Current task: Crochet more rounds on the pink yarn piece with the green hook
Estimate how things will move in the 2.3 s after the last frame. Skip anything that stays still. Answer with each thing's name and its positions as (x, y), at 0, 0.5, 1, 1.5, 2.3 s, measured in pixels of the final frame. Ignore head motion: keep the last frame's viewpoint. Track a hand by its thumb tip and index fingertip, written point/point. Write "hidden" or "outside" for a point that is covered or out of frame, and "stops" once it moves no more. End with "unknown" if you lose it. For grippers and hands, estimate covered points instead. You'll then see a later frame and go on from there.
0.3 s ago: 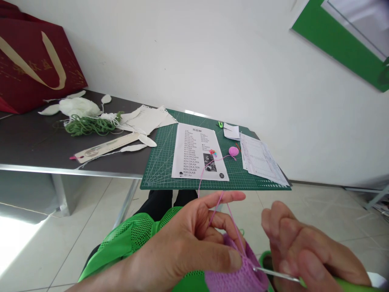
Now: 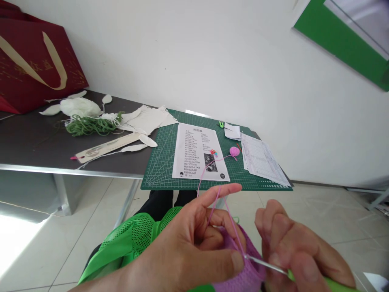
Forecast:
pink crocheted piece: (242, 268) (242, 266) (237, 260) (212, 251) (197, 291)
green-handled crochet hook: (298, 277) (278, 273) (269, 265) (263, 257) (252, 280)
left hand: (257, 263)/(243, 190) (257, 260)/(224, 165) (249, 247)/(221, 166) (225, 221)/(213, 153) (198, 244)/(184, 152)
right hand: (293, 244)/(278, 275) (269, 247)/(256, 260) (269, 241)/(247, 241) (248, 226)/(224, 232) (229, 224)/(211, 263)

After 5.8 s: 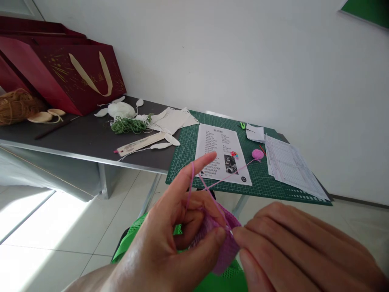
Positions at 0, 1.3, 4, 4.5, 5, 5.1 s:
pink crocheted piece: (222, 242) (233, 253) (244, 277) (240, 272) (238, 257) (239, 257)
green-handled crochet hook: hidden (284, 290) hidden hidden (268, 263) (269, 263)
left hand: (225, 223)/(213, 157) (243, 230)/(228, 168) (268, 276)/(249, 197) (263, 257)/(248, 188) (259, 254)/(220, 160) (261, 258)/(220, 160)
right hand: (238, 229)/(242, 257) (286, 291)/(258, 272) unknown

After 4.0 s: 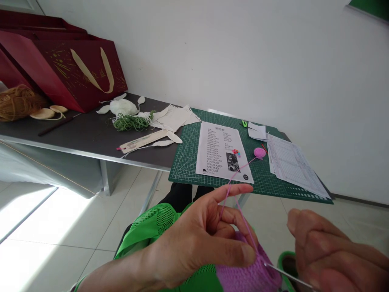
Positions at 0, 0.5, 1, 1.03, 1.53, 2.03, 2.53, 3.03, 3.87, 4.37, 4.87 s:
pink crocheted piece: (250, 270) (247, 264) (245, 251) (245, 251) (247, 247) (252, 234) (257, 254) (261, 264) (265, 267) (264, 275) (261, 266)
green-handled crochet hook: hidden hidden (276, 256) (277, 256) (285, 257) (301, 253) (303, 255) (308, 259) (306, 267) (323, 282) (285, 263)
left hand: (276, 269)/(254, 193) (270, 251)/(253, 184) (266, 248)/(225, 157) (267, 252)/(225, 157) (244, 190)/(248, 175) (238, 202)/(239, 176) (265, 241)/(236, 163) (264, 238)/(241, 167) (267, 248)/(253, 175) (275, 254)/(255, 177) (270, 234)/(241, 168)

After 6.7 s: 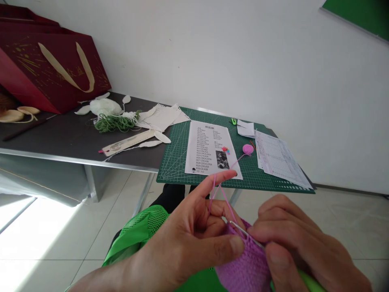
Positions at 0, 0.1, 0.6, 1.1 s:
pink crocheted piece: (244, 261) (243, 261) (241, 234) (236, 230)
green-handled crochet hook: (283, 263) (281, 258) (279, 250) (269, 246)
left hand: (255, 242)/(241, 174) (252, 238)/(239, 172) (258, 223)/(215, 160) (254, 217)/(216, 160)
right hand: (255, 239)/(254, 249) (255, 232)/(253, 248) (259, 213)/(256, 238) (248, 208)/(256, 245)

